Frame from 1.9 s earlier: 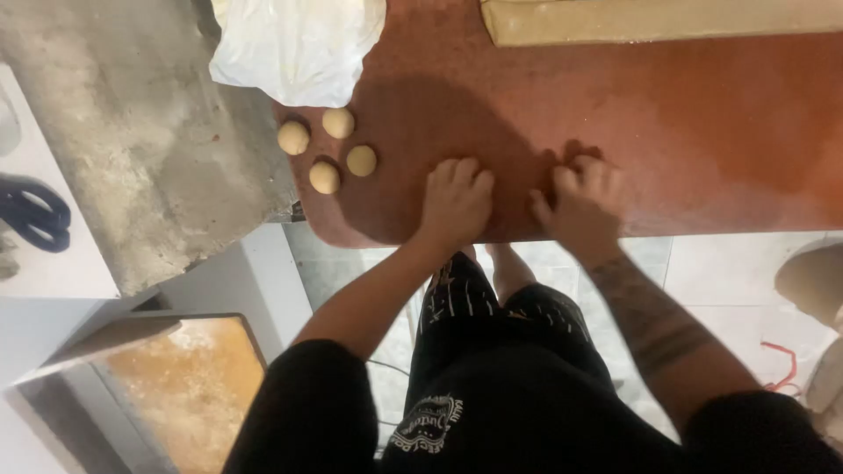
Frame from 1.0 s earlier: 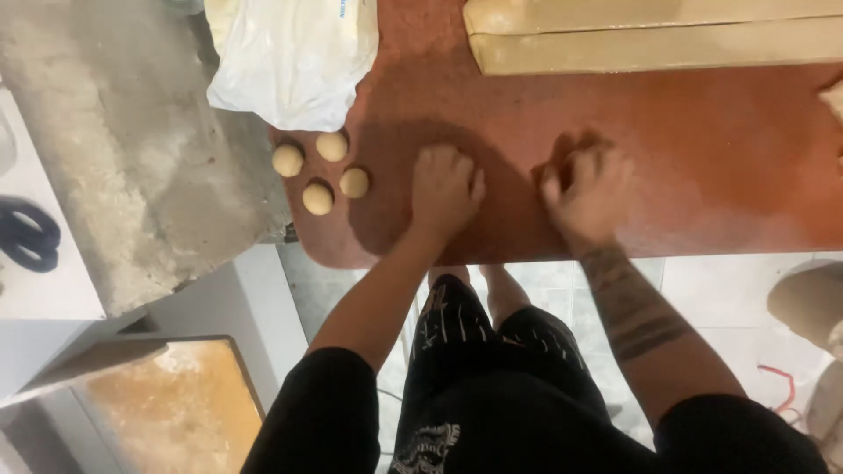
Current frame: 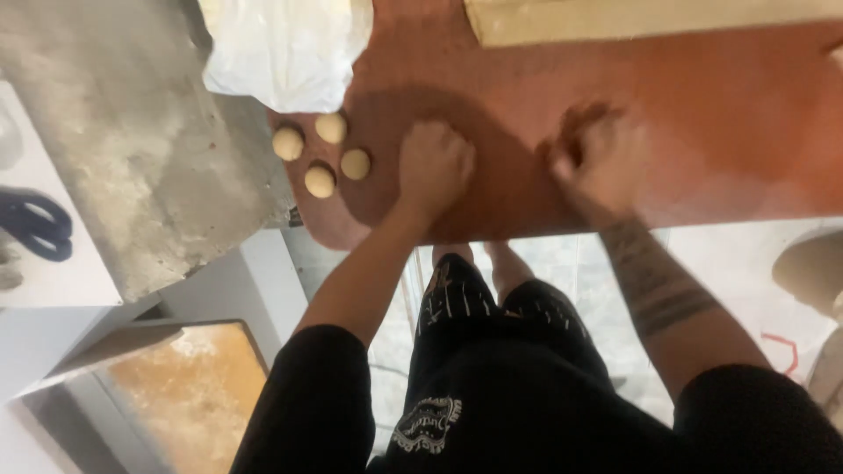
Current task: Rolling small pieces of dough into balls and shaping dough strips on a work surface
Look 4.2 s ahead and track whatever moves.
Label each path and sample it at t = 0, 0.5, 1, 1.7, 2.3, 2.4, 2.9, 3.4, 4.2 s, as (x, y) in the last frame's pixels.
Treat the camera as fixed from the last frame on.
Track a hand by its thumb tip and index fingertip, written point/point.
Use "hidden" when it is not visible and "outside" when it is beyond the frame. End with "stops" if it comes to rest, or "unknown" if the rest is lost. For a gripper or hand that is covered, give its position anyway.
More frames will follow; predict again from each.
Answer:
small dough ball: hidden (419, 163) (427, 171) (337, 250) (322, 224) (320, 226) (326, 223) (333, 220) (333, 220)
small dough ball: hidden (607, 164) (601, 171) (431, 228) (348, 216) (359, 215) (367, 211) (374, 208) (374, 208)
small dough piece: hidden outside outside outside outside outside outside outside (578, 239)
left hand: (466, 146)/(455, 153) (397, 126)/(384, 112) (438, 184)/(417, 154) (350, 262)/(327, 238) (327, 232)/(296, 210) (320, 234)/(288, 209) (360, 224)/(353, 210) (486, 215)/(469, 195) (582, 245)/(572, 241)
right hand: (552, 149)/(575, 139) (704, 121)/(716, 111) (609, 172)/(620, 154) (416, 228)/(445, 200) (340, 222)/(355, 207) (350, 223)/(358, 201) (467, 217)/(480, 194) outside outside

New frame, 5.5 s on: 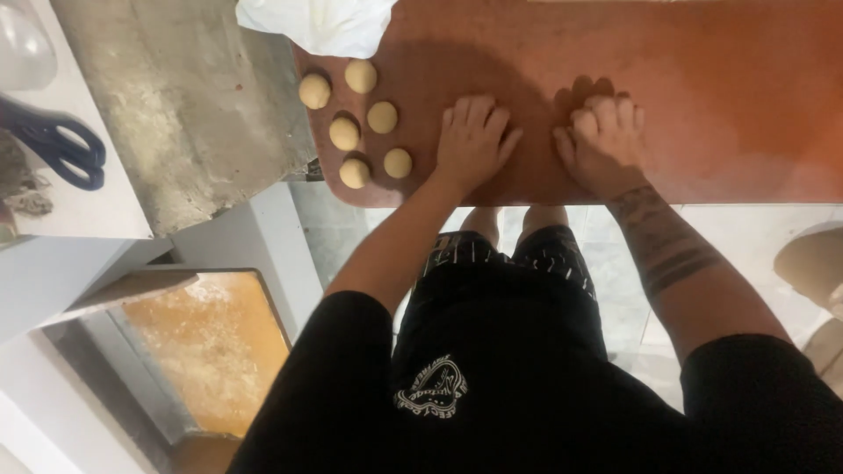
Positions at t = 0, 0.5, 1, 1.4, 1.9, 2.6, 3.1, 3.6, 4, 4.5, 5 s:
left hand: (520, 131)/(503, 119) (509, 115)/(488, 111) (527, 100)/(510, 96) (518, 106)/(508, 97) (534, 141)/(522, 132) (523, 66)/(504, 67) (540, 129)/(525, 123) (507, 144)/(493, 152) (504, 136)/(491, 128) (508, 83)/(485, 81) (536, 108)/(515, 114)
right hand: (558, 129)/(579, 117) (571, 129)/(599, 120) (570, 102)/(595, 92) (562, 117)/(596, 97) (541, 161)/(563, 149) (586, 103)/(610, 83) (549, 143)/(571, 133) (566, 164)/(581, 153) (571, 153)/(594, 143) (582, 105)/(622, 83) (541, 119)/(563, 93)

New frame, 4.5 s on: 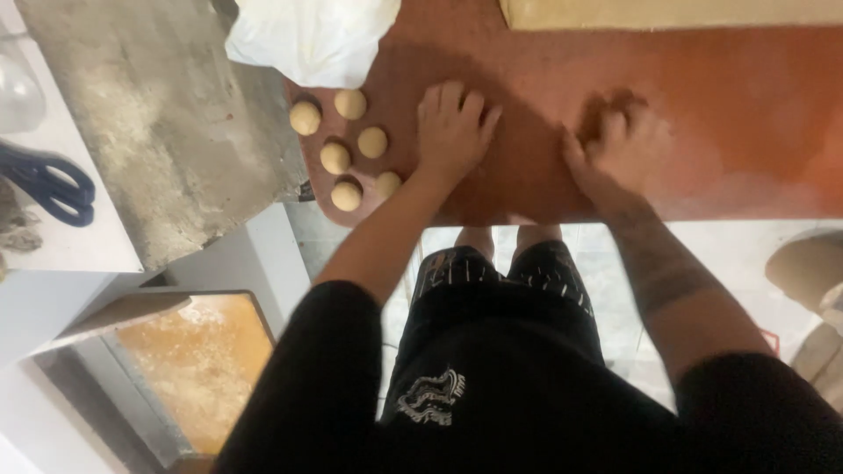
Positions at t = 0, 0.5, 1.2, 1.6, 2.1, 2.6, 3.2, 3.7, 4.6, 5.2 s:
left hand: (496, 110)/(473, 108) (524, 135)/(503, 139) (501, 105)/(481, 104) (511, 143)/(492, 133) (507, 177)/(495, 174) (534, 133)/(508, 131) (492, 169)/(475, 164) (522, 127)/(505, 132) (494, 166)/(475, 163) (512, 179)/(499, 182)
right hand: (569, 131)/(607, 111) (529, 144)/(549, 120) (569, 138)/(592, 119) (535, 145)/(558, 139) (551, 185)/(572, 171) (560, 148)/(593, 135) (562, 180)/(584, 166) (543, 136)/(570, 125) (553, 183)/(579, 172) (520, 188)/(542, 167)

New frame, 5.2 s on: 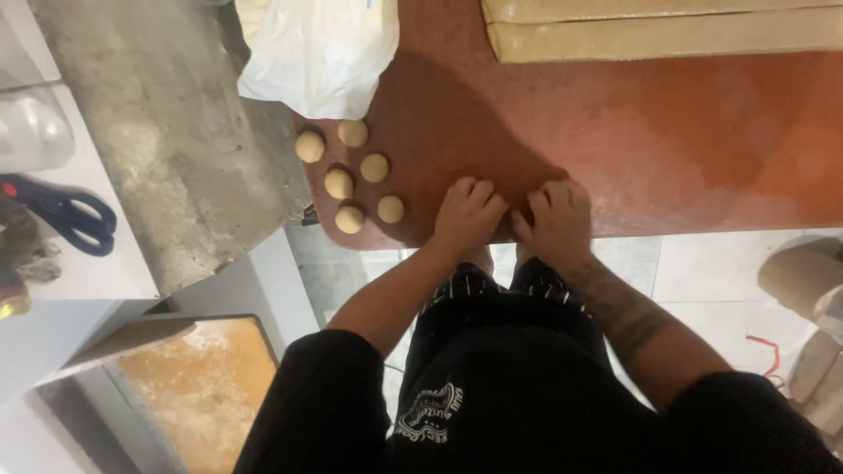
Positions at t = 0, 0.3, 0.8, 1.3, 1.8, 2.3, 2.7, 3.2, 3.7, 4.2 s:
left hand: (505, 206)/(493, 209) (507, 181)/(495, 188) (487, 195)/(472, 200) (499, 159)/(484, 168) (508, 191)/(495, 198) (498, 165)/(484, 168) (512, 172)/(490, 177) (488, 193)/(477, 191) (499, 171)/(489, 183) (502, 212)/(493, 217)
right hand: (513, 213)/(532, 193) (513, 197)/(529, 171) (543, 196)/(562, 188) (528, 169)/(561, 153) (538, 210)/(553, 195) (542, 170)/(567, 155) (514, 171)/(538, 158) (542, 200)/(560, 195) (530, 165)/(545, 164) (536, 211)/(549, 206)

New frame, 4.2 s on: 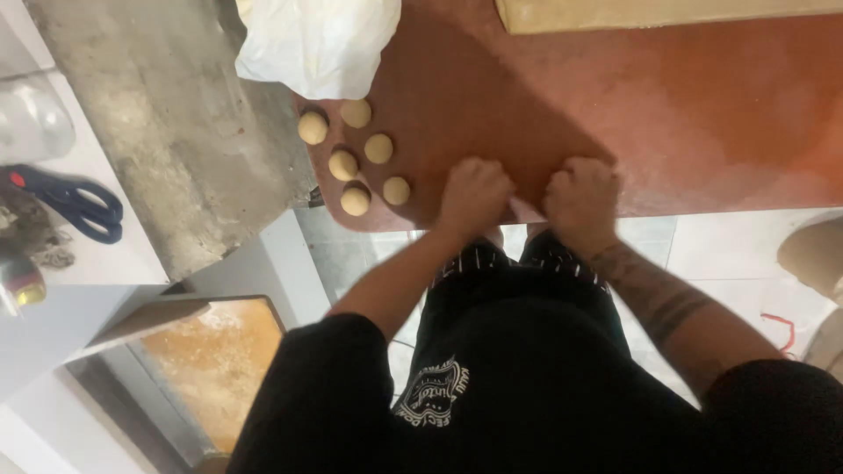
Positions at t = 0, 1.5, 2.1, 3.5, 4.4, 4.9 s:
small dough piece: hidden hidden hidden (477, 165) (402, 91) (396, 82)
small dough piece: hidden hidden hidden (571, 167) (450, 82) (438, 71)
left hand: (510, 189)/(501, 194) (524, 137)/(505, 139) (495, 142)/(484, 147) (489, 179)/(473, 149) (394, 106)/(374, 85) (382, 77)/(378, 88)
right hand: (546, 187)/(560, 182) (543, 142)/(573, 128) (571, 150)/(604, 123) (581, 185)/(580, 145) (436, 93)/(438, 53) (441, 67)/(450, 46)

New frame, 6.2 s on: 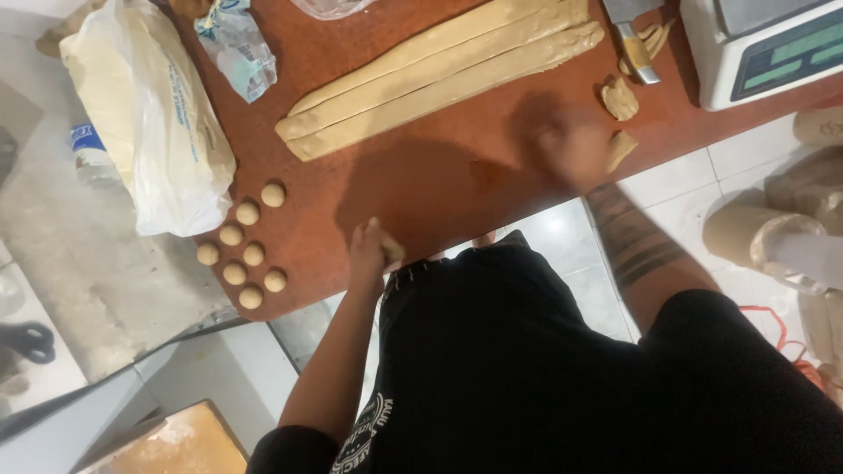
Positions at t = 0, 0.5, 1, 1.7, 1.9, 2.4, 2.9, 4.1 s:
small dough piece: (389, 245) (374, 287) (324, 263) hidden hidden hidden hidden hidden
small dough piece: (619, 99) (562, 119) (393, 237) hidden hidden hidden hidden hidden
left hand: (372, 222)/(379, 228) (361, 269)/(361, 266) (310, 273)/(296, 265) (322, 269)/(316, 271) (333, 238)/(321, 242) (339, 257)/(332, 249) (332, 258)/(323, 255) (321, 237)/(310, 240)
right hand: (562, 127)/(565, 112) (541, 131)/(565, 123) (376, 247)/(374, 230) (364, 257)/(379, 245) (354, 224)/(360, 220) (357, 246)/(368, 229) (388, 253)/(395, 248) (369, 220)/(375, 210)

